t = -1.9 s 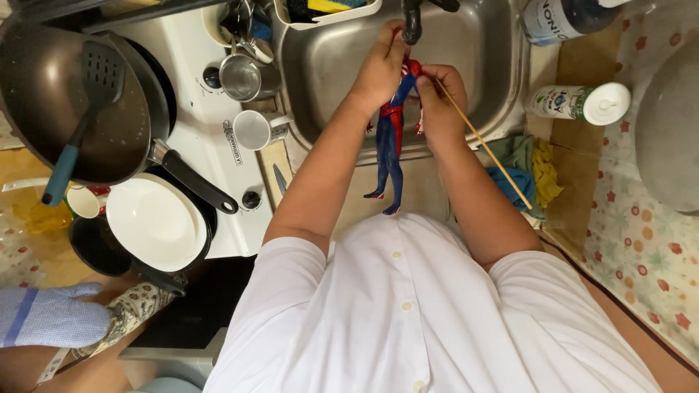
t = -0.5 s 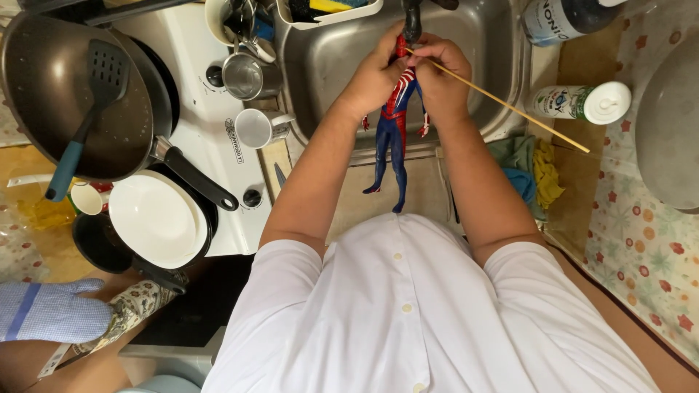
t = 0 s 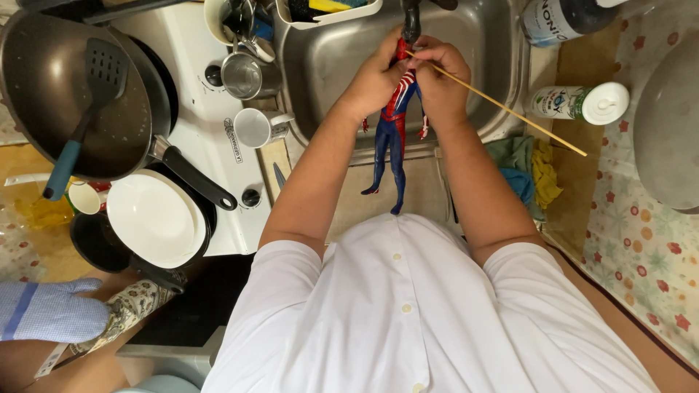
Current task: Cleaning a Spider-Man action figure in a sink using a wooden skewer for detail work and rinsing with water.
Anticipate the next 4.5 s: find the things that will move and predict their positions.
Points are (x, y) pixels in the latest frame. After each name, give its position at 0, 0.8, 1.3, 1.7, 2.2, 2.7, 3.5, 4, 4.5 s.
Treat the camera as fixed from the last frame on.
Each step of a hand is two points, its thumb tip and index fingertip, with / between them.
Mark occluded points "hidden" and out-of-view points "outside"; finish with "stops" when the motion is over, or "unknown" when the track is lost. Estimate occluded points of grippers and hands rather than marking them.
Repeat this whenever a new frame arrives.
Spider-Man action figure: (392, 117) (393, 116) (393, 117) (403, 113) (398, 114) (405, 118) (408, 120) stops
wooden skewer: (497, 104) (499, 102) (498, 105) (477, 106) (487, 117) (488, 105) (488, 107) (493, 105) (499, 102)
left hand: (406, 62)/(416, 25) (409, 60)/(417, 22) (408, 59)/(418, 22) (419, 50)/(410, 14) (407, 52)/(394, 42) (403, 60)/(396, 48) (407, 61)/(397, 49) (411, 59)/(401, 51) (410, 61)/(402, 52)
right hand: (416, 60)/(417, 60) (421, 59)/(419, 57) (421, 60)/(419, 58) (420, 45)/(414, 42) (428, 44)/(427, 40) (417, 58)/(411, 55) (419, 58)/(411, 56) (421, 57)/(415, 53) (423, 57)/(418, 54)

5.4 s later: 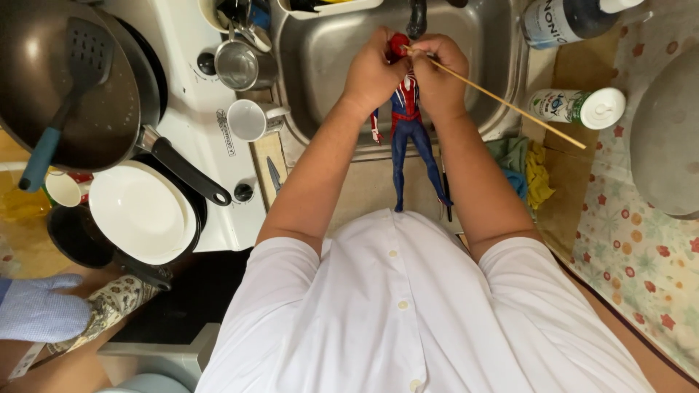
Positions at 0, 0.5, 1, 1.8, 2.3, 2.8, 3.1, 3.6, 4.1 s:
Spider-Man action figure: (406, 118) (417, 102) (423, 106) (410, 95) (410, 98) (409, 100) (409, 101) (411, 100) (408, 95)
wooden skewer: (494, 96) (488, 123) (479, 144) (490, 134) (534, 73) (528, 74) (524, 79) (521, 72) (519, 77)
left hand: (408, 60)/(402, 49) (415, 37)/(414, 18) (424, 37)/(432, 14) (419, 71)/(403, 3) (418, 71)/(397, 11) (419, 73)/(400, 14) (417, 73)/(399, 14) (421, 71)/(410, 25) (416, 61)/(409, 31)
right hand: (418, 52)/(414, 49) (441, 71)/(433, 62) (449, 79)/(448, 66) (460, 50)/(446, 43) (430, 50)/(419, 47) (429, 48)/(419, 48) (428, 48)/(419, 49) (426, 51)/(416, 48) (438, 41)/(430, 38)

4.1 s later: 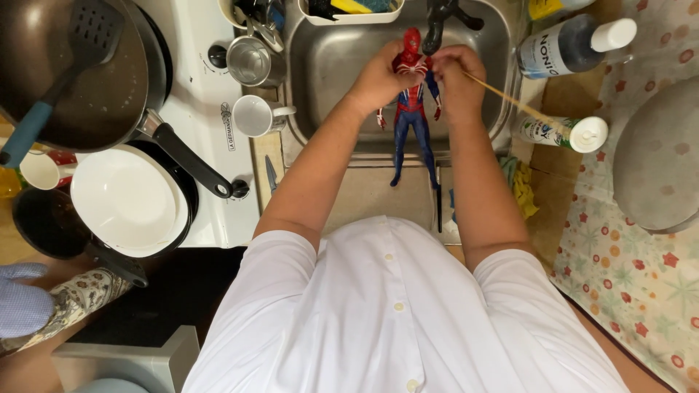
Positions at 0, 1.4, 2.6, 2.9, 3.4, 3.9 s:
Spider-Man action figure: (411, 108) (411, 94) (322, 141) (312, 142) (322, 145) (367, 111)
wooden skewer: (513, 102) (496, 95) (514, 105) (530, 133) (539, 149) (581, 215)
left hand: (421, 76)/(417, 48) (393, 53)/(397, 60) (295, 133)/(279, 101) (257, 131)/(262, 113) (247, 143)/(269, 118) (302, 131)/(293, 97)
right hand: (442, 61)/(436, 57) (426, 66)/(420, 55) (451, 71)/(443, 67) (462, 89)/(458, 86) (464, 101)/(456, 98) (509, 119)/(479, 97)

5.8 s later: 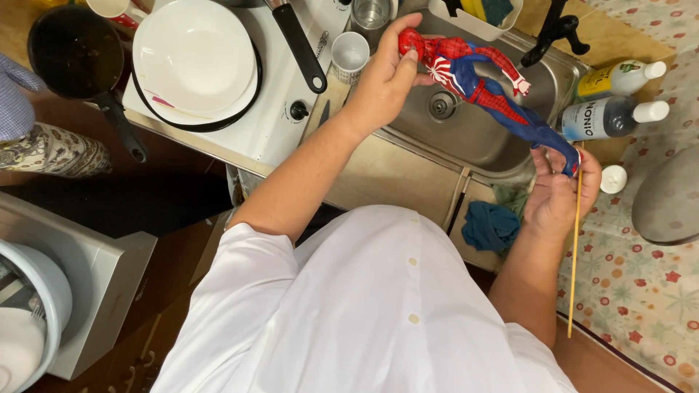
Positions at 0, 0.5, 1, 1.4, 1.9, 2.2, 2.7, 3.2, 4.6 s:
Spider-Man action figure: (484, 93) (489, 96) (494, 99) (495, 98) (496, 103) (494, 108) (490, 115) (487, 118) (487, 111)
wooden skewer: (576, 240) (578, 243) (582, 244) (585, 244) (595, 251) (596, 238) (622, 251) (626, 257) (586, 242)
left hand: (415, 52)/(421, 20) (419, 63)/(423, 17) (419, 65)/(425, 17) (420, 67)/(426, 19) (432, 72)/(433, 48) (435, 78)/(433, 67) (426, 77)/(435, 47) (424, 77)/(431, 47) (421, 76)/(428, 39)
right hand: (560, 176)/(575, 155) (565, 182)/(583, 161) (561, 187)/(590, 164) (559, 190)/(591, 166) (601, 177)/(603, 152) (600, 154)/(601, 134) (598, 143)/(576, 148) (594, 145)/(567, 154) (592, 155)/(590, 148)

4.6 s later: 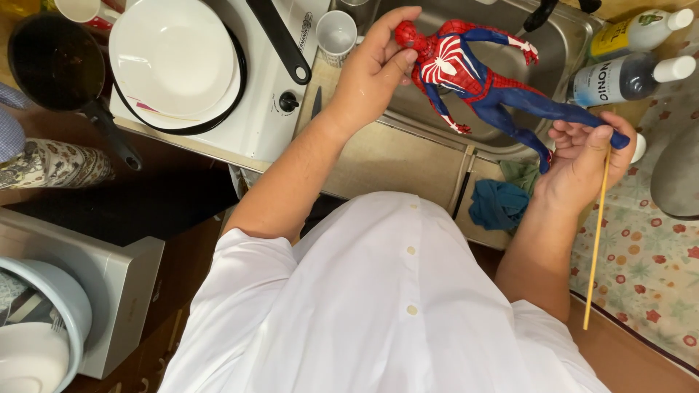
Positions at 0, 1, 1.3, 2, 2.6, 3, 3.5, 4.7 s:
Spider-Man action figure: (486, 87) (490, 81) (473, 78) (459, 85) (448, 89) (445, 89) (446, 87) (479, 80)
wooden skewer: (600, 221) (586, 211) (567, 209) (547, 185) (539, 191) (533, 189) (534, 191) (561, 175)
left hand: (411, 55)/(416, 13) (418, 52)/(417, 12) (425, 45)/(411, 10) (461, 65)/(456, 40) (445, 83)/(460, 48) (444, 83)/(458, 49) (443, 83)/(457, 46) (456, 76)/(488, 48)
right hand: (606, 127)/(603, 118) (600, 133)/(609, 121) (567, 121)/(578, 114) (482, 91)/(468, 94) (477, 91)/(458, 94) (480, 91)/(456, 92) (473, 91)/(457, 95) (502, 87)/(497, 92)

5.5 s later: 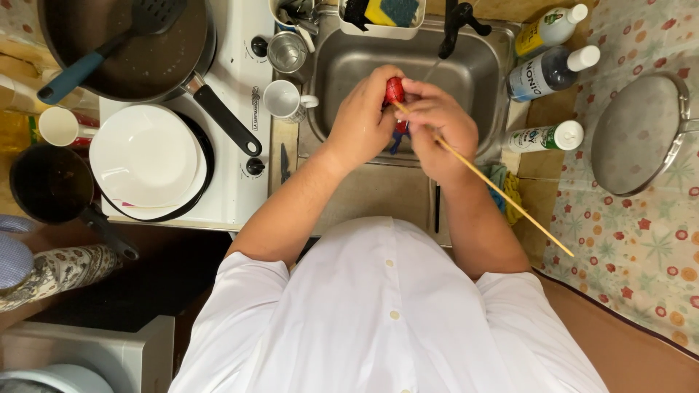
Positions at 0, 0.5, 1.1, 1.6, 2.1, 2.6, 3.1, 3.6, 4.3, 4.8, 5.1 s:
Spider-Man action figure: (400, 116) (398, 93) (411, 98) (408, 97) (410, 95) (407, 97) (408, 95) (405, 97) (409, 95) (407, 97) (416, 98)
wooden skewer: (484, 179) (475, 154) (445, 137) (435, 130) (437, 131) (435, 134) (436, 131) (432, 131) (435, 132) (441, 133) (448, 136)
left hand: (388, 109)/(399, 83) (397, 81)/(411, 58) (415, 80)/(419, 79) (409, 77)/(418, 65) (410, 79)/(418, 70) (411, 77)/(418, 66) (409, 77)/(418, 68) (410, 75)/(423, 58) (413, 75)/(422, 56) (434, 68)/(424, 58) (438, 61)/(448, 43)
right hand: (413, 116)/(401, 118) (449, 88)/(446, 86) (428, 72)/(433, 63) (424, 64)/(428, 63) (429, 64)/(425, 65) (422, 69)/(426, 67) (426, 63)/(427, 67) (419, 66)/(423, 62) (427, 64)/(423, 62) (428, 84)/(425, 73) (436, 84)/(436, 74)

